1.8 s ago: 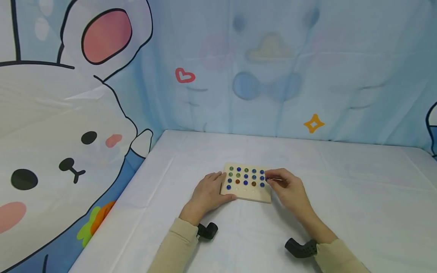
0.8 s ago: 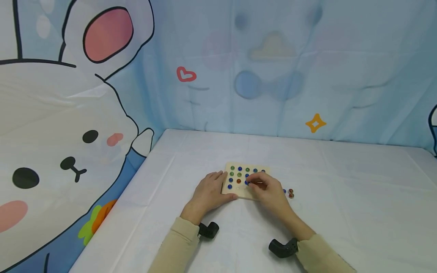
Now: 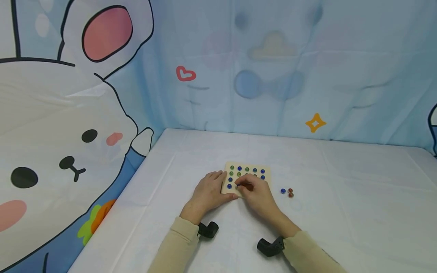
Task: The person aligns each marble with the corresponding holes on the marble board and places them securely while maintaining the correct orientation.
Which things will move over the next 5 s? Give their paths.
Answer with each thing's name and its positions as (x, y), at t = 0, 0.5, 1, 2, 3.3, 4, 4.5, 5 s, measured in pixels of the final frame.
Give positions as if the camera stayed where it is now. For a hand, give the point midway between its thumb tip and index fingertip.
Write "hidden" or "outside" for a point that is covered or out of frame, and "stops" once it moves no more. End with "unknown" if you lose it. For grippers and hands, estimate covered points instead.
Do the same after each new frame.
right hand: (248, 184) (247, 185) (247, 185) (260, 181) (292, 177) (292, 182) (291, 184) (290, 184)

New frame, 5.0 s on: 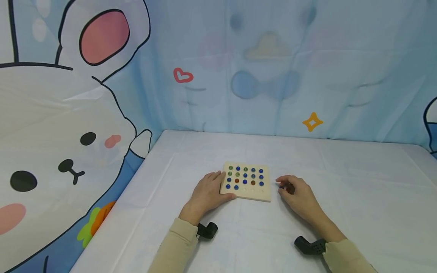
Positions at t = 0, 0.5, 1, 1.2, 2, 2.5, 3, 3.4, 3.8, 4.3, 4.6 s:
blue glass marble: (281, 188) (280, 187) (280, 180) (278, 178) (264, 183) (254, 183) (248, 185) (246, 186) stops
right hand: (289, 183) (289, 182) (289, 177) (287, 176) (272, 179) (263, 181) (257, 183) (255, 185) stops

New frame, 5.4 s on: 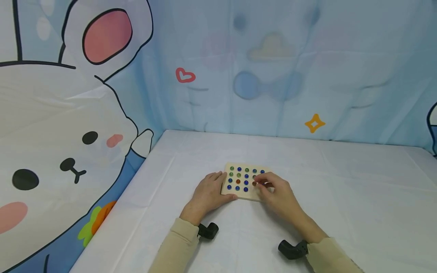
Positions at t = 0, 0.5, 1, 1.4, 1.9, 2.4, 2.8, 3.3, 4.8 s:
right hand: (267, 181) (280, 179) (292, 179) (298, 181) (299, 184) (299, 184) (299, 185) (298, 184) (295, 179)

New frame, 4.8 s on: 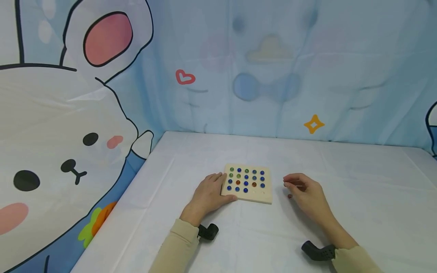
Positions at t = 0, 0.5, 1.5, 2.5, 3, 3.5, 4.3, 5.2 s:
reddish amber glass marble: (286, 184) (277, 183) (257, 187) (254, 190) stops
right hand: (295, 179) (286, 180) (266, 185) (263, 190) (263, 190) (263, 189) (281, 182) (297, 188)

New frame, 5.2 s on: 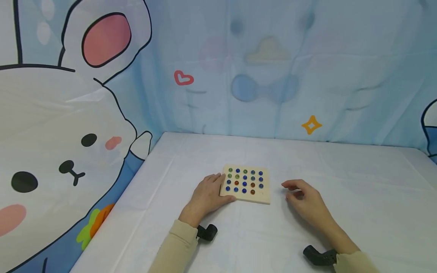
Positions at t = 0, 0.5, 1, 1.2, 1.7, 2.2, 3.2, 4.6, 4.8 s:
brown glass marble: (288, 196) (289, 196) (291, 196) (291, 195) (289, 193) (286, 191) (278, 188) (263, 190) (261, 191)
right hand: (295, 188) (296, 190) (298, 190) (298, 190) (297, 189) (295, 188) (287, 185) (271, 188) (270, 189)

